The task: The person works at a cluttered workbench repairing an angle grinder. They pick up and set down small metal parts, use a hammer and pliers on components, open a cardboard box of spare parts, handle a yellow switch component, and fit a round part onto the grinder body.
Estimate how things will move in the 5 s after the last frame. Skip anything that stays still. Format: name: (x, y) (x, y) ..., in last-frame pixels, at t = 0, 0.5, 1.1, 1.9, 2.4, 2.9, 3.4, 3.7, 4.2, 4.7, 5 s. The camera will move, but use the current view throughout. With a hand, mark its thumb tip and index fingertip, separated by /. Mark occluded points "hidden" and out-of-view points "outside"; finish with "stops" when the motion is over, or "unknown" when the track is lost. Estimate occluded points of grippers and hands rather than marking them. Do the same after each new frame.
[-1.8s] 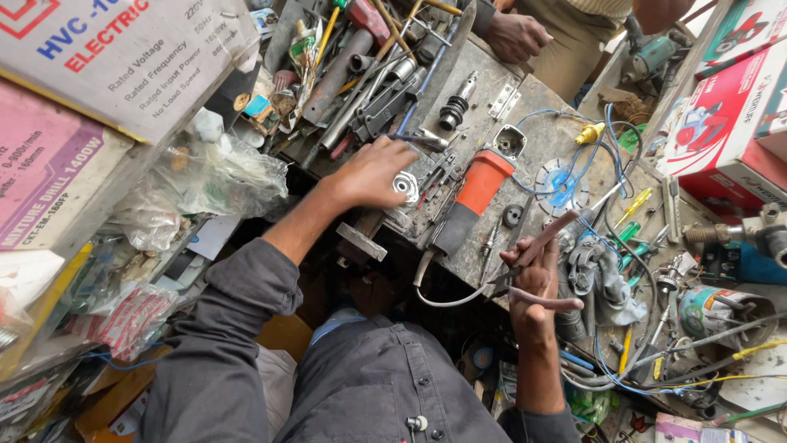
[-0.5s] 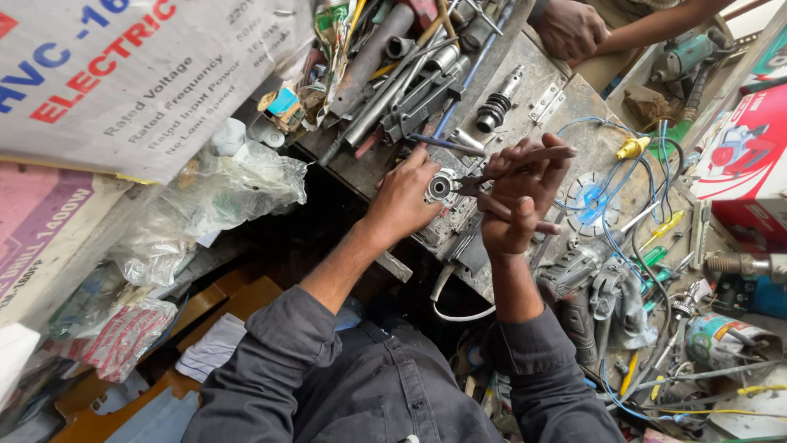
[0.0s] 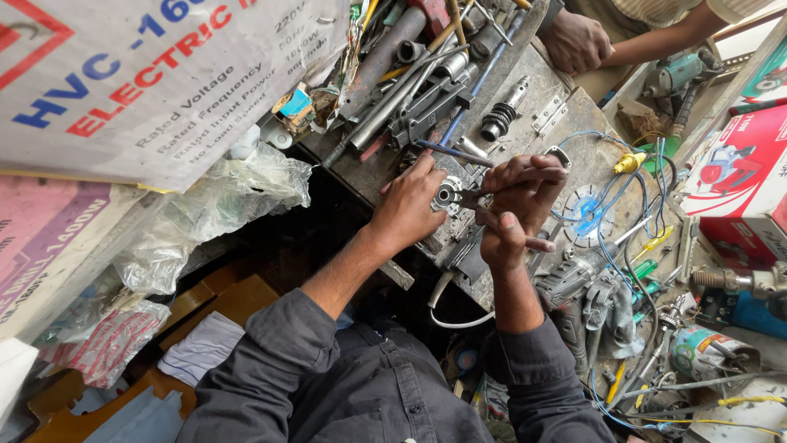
pink-handled pliers: (502, 203) (505, 205) (507, 198) (506, 200) (507, 201) (511, 198) (520, 199) (576, 260) (599, 347) (602, 348) (602, 354)
silver bearing housing plate: (446, 194) (448, 195) (456, 189) (457, 189) (459, 188) (461, 186) (461, 184) (456, 190) (446, 192) stops
left hand: (443, 210)/(441, 171) (445, 212)/(447, 173) (457, 208)/(457, 173) (451, 193)/(448, 197) (453, 190)/(450, 193) (452, 187)/(450, 195) (457, 193)/(451, 194) (454, 195)/(460, 176) (449, 199)/(455, 178) (428, 181)/(419, 179) (443, 184)/(435, 182)
right hand: (505, 216)/(538, 162) (504, 214)/(526, 174) (500, 200)/(516, 173) (513, 201)/(527, 174) (512, 200)/(529, 176) (518, 198)/(533, 172) (523, 205)/(543, 171) (592, 271)/(619, 231) (621, 356)/(653, 323) (620, 354)/(651, 317) (620, 362)/(653, 326)

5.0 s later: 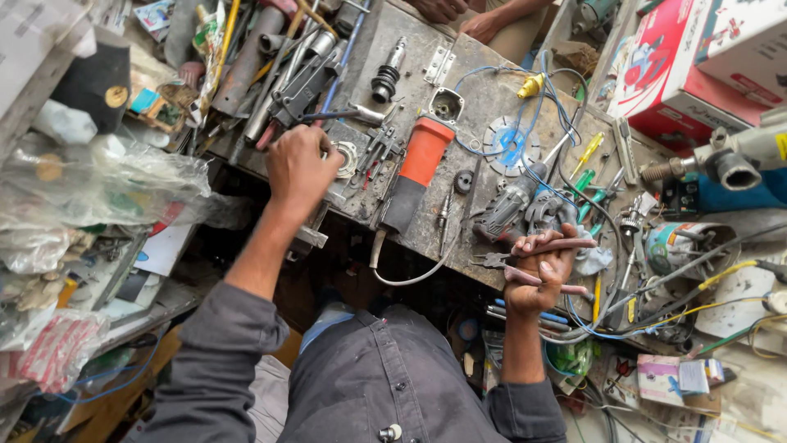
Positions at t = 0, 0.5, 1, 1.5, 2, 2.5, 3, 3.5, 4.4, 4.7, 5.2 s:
pink-handled pliers: (528, 265) (536, 261) (507, 210) (500, 176) stops
dark steel punch: (470, 197) (470, 197) hidden hidden hidden (457, 213) (438, 209) (369, 127) (343, 125) (353, 129) (355, 132)
claw hammer: hidden hidden hidden hidden hidden hidden hidden hidden hidden (568, 250) (575, 231)
left hand: (333, 150)/(325, 150) (437, 206)/(438, 201) (370, 167)/(360, 137) (356, 180)/(350, 141) (351, 172)/(319, 133) (352, 181)/(338, 152) (340, 179)/(342, 136) (342, 173)/(332, 129) (349, 139)/(344, 132) (358, 139)/(353, 122) (347, 143)/(352, 132)
right hand: (547, 267)/(571, 225) (537, 263)/(558, 214) (536, 187)/(530, 167) (542, 149)/(567, 142) (447, 229)/(455, 220) (449, 236)/(456, 223) (433, 218)/(439, 201) (354, 143)/(361, 132) (538, 225)/(539, 218) (558, 255)/(564, 246) (561, 239)/(576, 243)

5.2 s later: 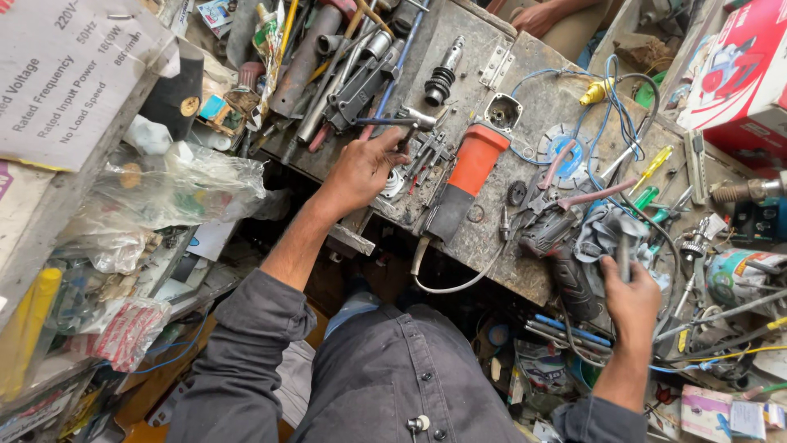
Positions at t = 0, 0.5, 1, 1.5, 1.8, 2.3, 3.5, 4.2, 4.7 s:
silver bearing housing plate: (392, 182) (392, 182) (392, 182) (392, 182) (392, 182) (392, 182) (392, 182) (389, 176) (375, 144)
claw hammer: (623, 252) (672, 242) (490, 86) (498, 100) (477, 117) (566, 62) (595, 50) (543, 197) (542, 237)
left hand: (396, 153)/(403, 143) (390, 156)/(408, 138) (393, 156)/(410, 140) (398, 157)/(412, 138) (396, 157)/(411, 136) (391, 156)/(409, 138) (389, 157)/(406, 139) (400, 176)/(381, 153) (372, 127)/(377, 147)
right hand: (607, 259)/(623, 264) (664, 252)/(646, 240) (487, 112)/(482, 65) (506, 114)/(500, 87) (503, 136)/(499, 118) (564, 116)/(553, 74) (571, 101)/(558, 110) (551, 199)/(544, 174) (542, 249)/(545, 223)

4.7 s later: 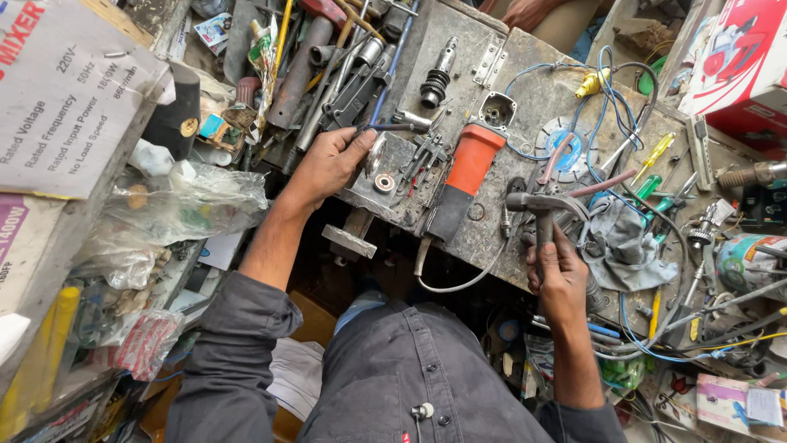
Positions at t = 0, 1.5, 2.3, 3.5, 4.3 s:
claw hammer: (545, 234) (623, 277) stops
grey rag: (622, 249) (622, 249) (622, 249) (617, 258) (631, 275)
left hand: (370, 135)/(376, 155) (375, 145)/(367, 140) (384, 153)/(370, 139) (595, 240)/(595, 227) (582, 222)/(585, 245)
right hand: (546, 246)/(548, 219) (407, 196)/(401, 180) (578, 213)/(586, 202) (599, 246)/(579, 231) (568, 257)/(552, 258)

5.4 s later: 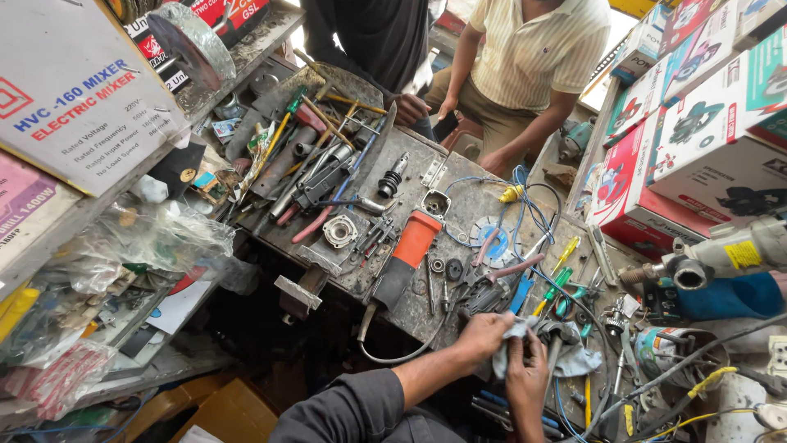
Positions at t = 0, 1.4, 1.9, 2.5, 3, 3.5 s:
grey rag: (537, 341) (547, 345) (550, 346) (546, 342) (545, 333) (530, 312)
left hand: (514, 309)/(519, 328) (528, 347)/(536, 348) (529, 352)/(530, 348) (526, 337)/(526, 340) (528, 315)/(534, 334) (496, 346)/(496, 318)
right hand: (515, 340)/(520, 327) (548, 340)/(528, 330) (546, 344)/(526, 341) (537, 339)/(525, 334) (538, 321)/(521, 323) (538, 306)/(556, 304)

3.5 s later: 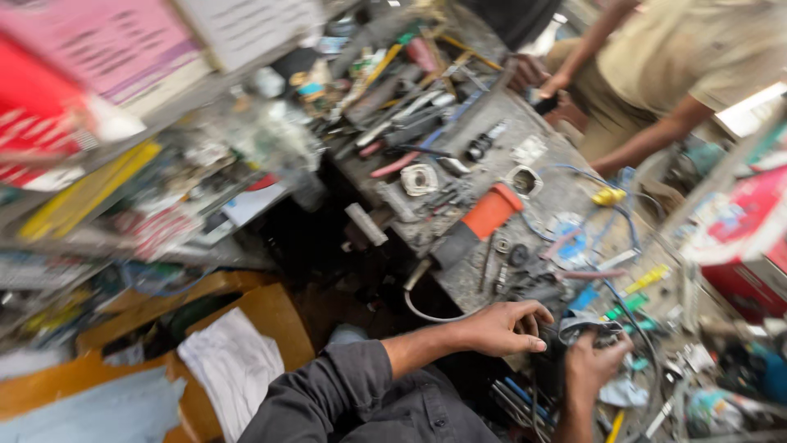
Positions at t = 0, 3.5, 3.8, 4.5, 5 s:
red and orange cardboard parts box: hidden (183, 322) (406, 222) (416, 240) (396, 187)
left hand: (541, 349)/(549, 323) (169, 333)/(75, 335) (387, 271)/(367, 232) (320, 297)/(360, 193) (342, 172)/(357, 166)
right hand: (595, 326)/(616, 332) (424, 221)/(427, 207) (477, 242)/(445, 226) (481, 275)/(480, 251) (467, 212)/(470, 202)

